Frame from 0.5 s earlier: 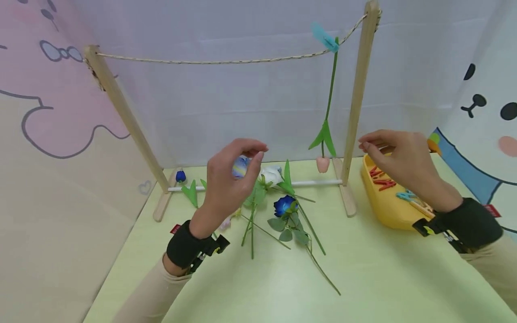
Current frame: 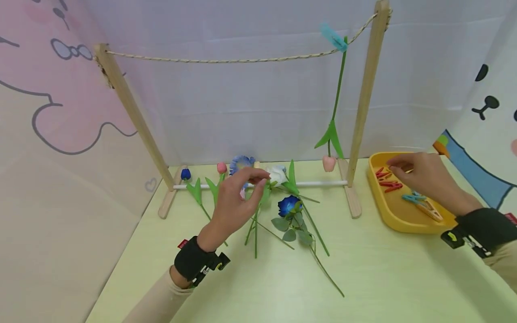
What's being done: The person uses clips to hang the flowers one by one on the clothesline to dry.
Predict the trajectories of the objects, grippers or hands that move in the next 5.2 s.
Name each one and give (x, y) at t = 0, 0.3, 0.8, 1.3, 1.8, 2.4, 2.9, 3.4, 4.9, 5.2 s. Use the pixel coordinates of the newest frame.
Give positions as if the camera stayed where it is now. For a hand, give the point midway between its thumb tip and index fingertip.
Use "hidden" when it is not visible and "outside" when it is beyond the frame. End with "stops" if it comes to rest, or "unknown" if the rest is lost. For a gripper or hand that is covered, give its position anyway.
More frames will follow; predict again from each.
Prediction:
red clothespin: (391, 187) (391, 187) (391, 187) (391, 188) (390, 197) (383, 175) (325, 204) (301, 219) (278, 217) (277, 216)
left hand: (266, 180) (264, 190) (267, 202) (267, 206) (267, 210) (277, 214) (291, 220) (294, 223) (274, 219) (274, 217)
right hand: (389, 168) (387, 181) (392, 188) (395, 191) (390, 199) (387, 181) (330, 208) (306, 222) (305, 244) (301, 250)

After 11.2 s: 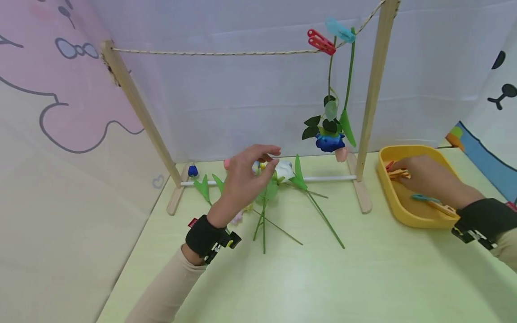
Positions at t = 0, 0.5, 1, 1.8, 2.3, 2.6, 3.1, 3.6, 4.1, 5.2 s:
orange clothespin: (398, 174) (397, 180) (396, 185) (397, 172) (346, 196) (318, 207) (300, 211) (287, 208) (272, 207) (275, 186)
pale blue tulip: (313, 198) (313, 198) (313, 198) (313, 198) (313, 198) (313, 198) (313, 198) (313, 198) (311, 199) (308, 169)
left hand: (278, 156) (281, 180) (283, 195) (289, 212) (299, 218) (306, 220) (299, 217) (287, 210) (274, 208) (273, 187)
right hand: (391, 177) (389, 185) (391, 192) (400, 173) (354, 193) (329, 202) (312, 207) (316, 202) (312, 209) (306, 168)

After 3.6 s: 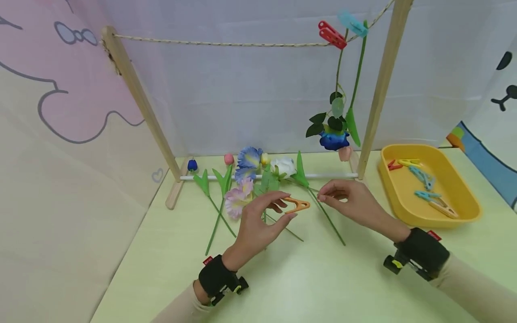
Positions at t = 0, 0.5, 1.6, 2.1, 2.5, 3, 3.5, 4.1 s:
orange clothespin: (296, 205) (281, 204) (283, 182) (289, 144) (290, 117) (296, 54) (303, 34) (314, 40)
pale blue tulip: (314, 196) (314, 197) (315, 166) (311, 144) (313, 133) (315, 123) (318, 116) (318, 108)
left hand: (292, 207) (279, 205) (279, 183) (283, 145) (284, 113) (291, 46) (296, 21) (308, 25)
right hand: (320, 199) (315, 206) (312, 165) (307, 139) (309, 125) (313, 113) (317, 104) (316, 97)

